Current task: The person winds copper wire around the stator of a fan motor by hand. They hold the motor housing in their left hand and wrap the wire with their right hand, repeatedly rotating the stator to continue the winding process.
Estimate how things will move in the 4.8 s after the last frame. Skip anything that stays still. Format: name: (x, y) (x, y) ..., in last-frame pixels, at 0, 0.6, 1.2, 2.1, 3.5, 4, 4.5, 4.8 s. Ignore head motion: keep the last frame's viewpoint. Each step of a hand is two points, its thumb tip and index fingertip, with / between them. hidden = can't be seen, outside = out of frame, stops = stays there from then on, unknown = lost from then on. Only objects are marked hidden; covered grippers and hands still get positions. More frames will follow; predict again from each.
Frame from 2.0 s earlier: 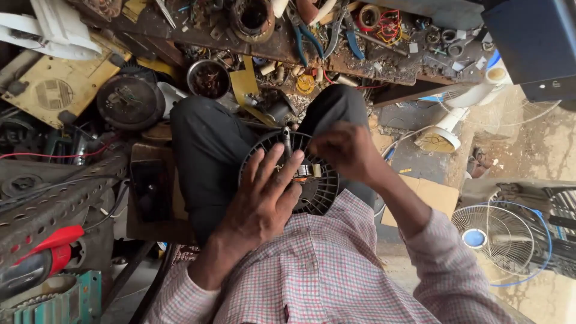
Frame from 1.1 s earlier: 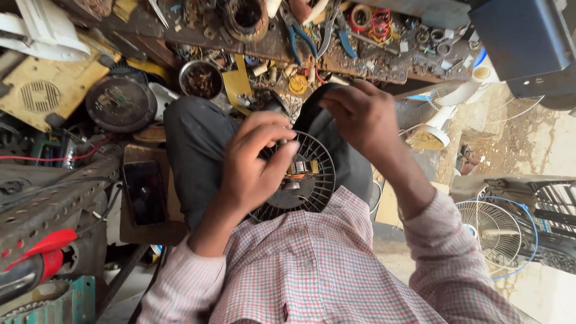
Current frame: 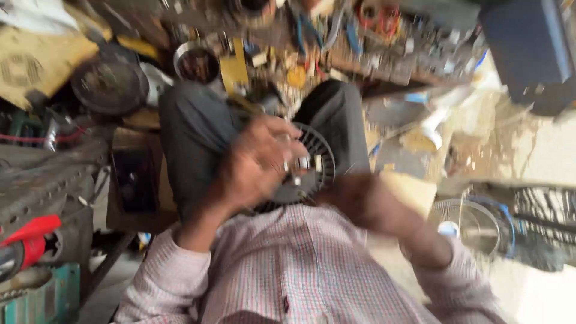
fan motor stator on round black slotted housing: (291, 167) (285, 168) (290, 169) (290, 169) (283, 166) (270, 174) stops
left hand: (293, 144)/(298, 138) (291, 144)/(286, 144) (297, 189)/(291, 183) (291, 139)/(288, 137) (282, 189)/(288, 177) (224, 140)/(216, 124) (233, 130)/(241, 124) (236, 131)/(244, 123)
right hand: (318, 203)/(317, 198) (316, 192)/(310, 189) (322, 121)/(324, 117) (309, 121)/(311, 121) (300, 137)/(301, 132) (338, 156)/(357, 140) (343, 156)/(350, 142) (346, 156)/(351, 142)

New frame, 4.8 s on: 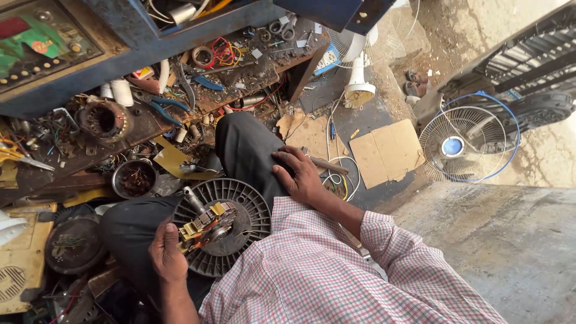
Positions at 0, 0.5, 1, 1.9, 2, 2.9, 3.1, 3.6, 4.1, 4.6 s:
fan motor stator on round black slotted housing: (218, 226) (222, 222) (209, 220) (213, 224) (221, 221) (216, 220) (201, 230) (217, 221) (214, 217) (213, 222)
left hand: (168, 218)/(176, 204) (172, 216)/(181, 200) (201, 232)/(192, 221) (199, 203)/(195, 203) (216, 189)/(209, 194) (205, 201)/(202, 200) (194, 196)/(193, 191) (206, 186)/(198, 188) (200, 215)/(196, 213) (222, 235)/(220, 229)
right hand: (273, 167)/(273, 151) (275, 161)/(274, 147) (277, 158)/(273, 148) (220, 196)/(218, 194) (207, 180)/(201, 174) (204, 161)/(205, 161) (224, 234)/(233, 228) (220, 172)/(220, 170) (222, 166)/(222, 164) (247, 187)/(243, 184)

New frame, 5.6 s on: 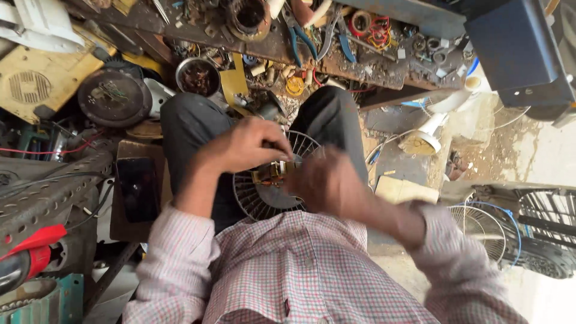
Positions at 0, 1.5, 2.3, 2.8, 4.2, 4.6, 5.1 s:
fan motor stator on round black slotted housing: (279, 175) (283, 172) (292, 170) (288, 170) (294, 172) (287, 169) (286, 171)
left hand: (296, 150)/(292, 144) (303, 141)/(296, 134) (294, 173)/(292, 166) (294, 188)/(293, 183) (294, 134)/(285, 133) (290, 181)/(298, 176) (294, 151)/(295, 147)
right hand: (293, 182)/(299, 182) (311, 136)/(308, 132) (308, 128)/(310, 125) (321, 159)/(320, 155) (309, 101)/(314, 99) (324, 188)/(335, 188) (298, 199)/(305, 196)

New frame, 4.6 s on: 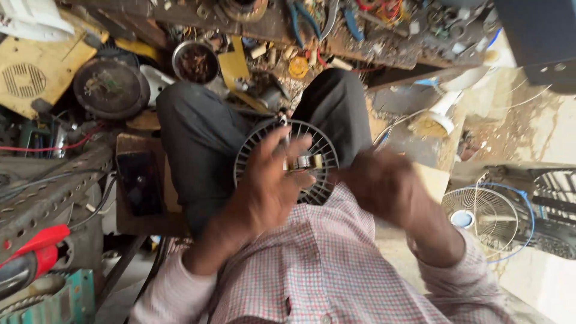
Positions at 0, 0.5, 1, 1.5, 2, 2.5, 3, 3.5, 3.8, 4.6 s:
left hand: (291, 178)/(300, 172) (295, 145)/(296, 141) (304, 130)/(293, 126) (287, 169)/(295, 165) (290, 140)/(287, 136) (294, 180)/(297, 164) (296, 147)/(293, 145) (304, 129)/(290, 121) (301, 133)/(285, 130) (297, 129)/(290, 122)
right hand: (327, 183)/(339, 183) (301, 196)/(308, 192) (335, 109)/(338, 103) (325, 217)/(324, 210) (309, 110)/(310, 107) (319, 148)/(320, 143) (322, 210)/(309, 197) (313, 117)/(313, 111) (309, 126)/(309, 123) (307, 126)/(300, 117)

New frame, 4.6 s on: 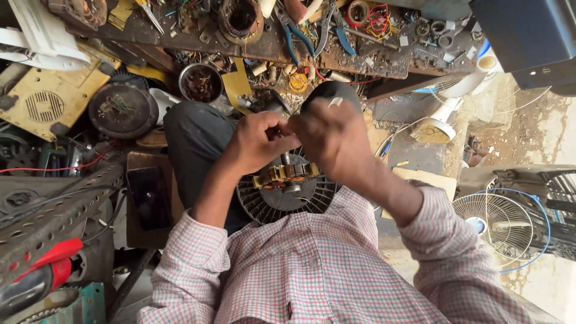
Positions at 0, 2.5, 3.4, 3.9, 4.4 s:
fan motor stator on round black slotted housing: (287, 176) (281, 143) (291, 173) stops
left hand: (294, 142)/(287, 135) (293, 162)/(291, 142) (303, 195)/(299, 193) (298, 188)/(297, 180) (288, 165)/(292, 159)
right hand: (303, 138)/(296, 130) (308, 131)/(305, 130) (330, 156)/(332, 152) (301, 135)/(305, 129) (324, 213)/(318, 207)

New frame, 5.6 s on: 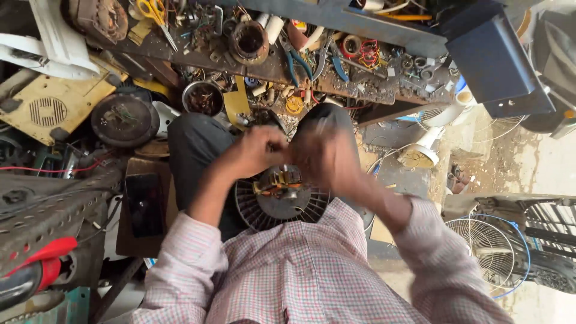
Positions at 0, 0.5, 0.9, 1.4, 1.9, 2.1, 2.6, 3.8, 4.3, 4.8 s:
left hand: (296, 155)/(289, 148) (290, 162)/(286, 157) (291, 183)/(291, 179) (292, 162)/(291, 154) (297, 152)/(287, 148) (289, 161)/(288, 158) (298, 195)/(296, 182) (288, 182)/(287, 177) (286, 189)/(285, 180) (292, 202)/(293, 194)
right hand: (295, 169)/(300, 166) (301, 142)/(301, 139) (317, 192)/(319, 188) (304, 194)/(304, 194) (302, 141)/(302, 140) (310, 214)/(305, 206) (317, 155)/(312, 149) (323, 146)/(302, 141) (309, 183)/(300, 174) (319, 182)/(320, 177)

